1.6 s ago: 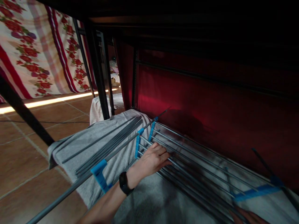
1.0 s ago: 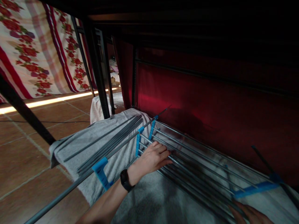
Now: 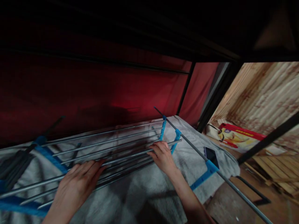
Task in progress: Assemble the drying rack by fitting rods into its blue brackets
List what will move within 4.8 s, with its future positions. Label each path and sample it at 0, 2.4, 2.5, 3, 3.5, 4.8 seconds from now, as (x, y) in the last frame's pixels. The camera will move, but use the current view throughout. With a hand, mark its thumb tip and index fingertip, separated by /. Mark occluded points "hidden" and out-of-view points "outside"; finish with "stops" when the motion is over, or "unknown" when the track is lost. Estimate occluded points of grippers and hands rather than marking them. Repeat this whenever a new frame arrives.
grey metal rod: (124, 159) (131, 154) (132, 154) (132, 153) (133, 153) (125, 157)
left hand: (102, 171)/(105, 163) (88, 181)/(95, 172) (92, 179)/(97, 170) (91, 179)/(97, 168) (94, 178)/(96, 167) (97, 174)/(100, 166)
right hand: (148, 153)/(148, 148) (161, 143)/(157, 142) (161, 143)/(157, 141) (160, 143)/(157, 141) (161, 143)/(157, 141) (145, 150)/(146, 148)

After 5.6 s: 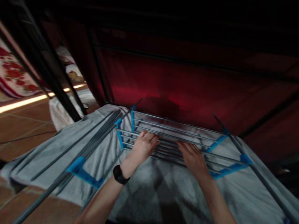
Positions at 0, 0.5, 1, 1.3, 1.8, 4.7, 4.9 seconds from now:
grey metal rod: (171, 144) (168, 147) (166, 144) (165, 143) stops
drying rack frame with blue brackets: (169, 144) (166, 148) (165, 146) (165, 145) (165, 145) stops
left hand: (158, 143)/(158, 141) (115, 136)/(115, 135) (114, 133)/(116, 130) (115, 131)/(118, 130) (116, 132)/(117, 130) (115, 129)/(118, 130) (116, 129)/(119, 130)
right hand: (181, 151)/(176, 144) (182, 152)/(176, 145) (184, 153)/(176, 145) (184, 153)/(176, 146) (154, 147)/(150, 139) (121, 132)/(120, 132) (121, 131)/(120, 132)

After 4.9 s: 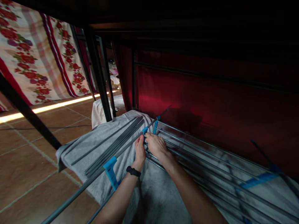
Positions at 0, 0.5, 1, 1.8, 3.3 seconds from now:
right hand: (148, 138)/(146, 138) (152, 140)/(148, 137) (153, 141)/(148, 137) (160, 148)/(160, 147) (167, 153)/(165, 150)

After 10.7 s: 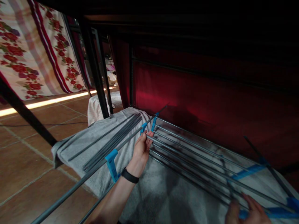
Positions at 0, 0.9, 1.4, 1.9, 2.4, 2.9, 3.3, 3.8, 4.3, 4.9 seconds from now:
grey metal rod: (188, 156) (185, 153) stops
left hand: (146, 135)/(147, 132) (140, 132)/(139, 130) (142, 132)/(143, 130) (145, 132)/(144, 128) (145, 134)/(143, 126) (146, 131)/(144, 126) (146, 132)/(144, 126) (146, 132)/(145, 127) (145, 131)/(145, 128) (145, 131)/(145, 131)
right hand: (226, 197)/(233, 188) (185, 158)/(175, 146) (185, 157)/(175, 146) (184, 156)/(176, 145) (185, 156)/(176, 146) (184, 155)/(176, 145) (177, 152)/(175, 146) (177, 151)/(175, 147) (177, 152)/(175, 146) (178, 152)/(176, 149)

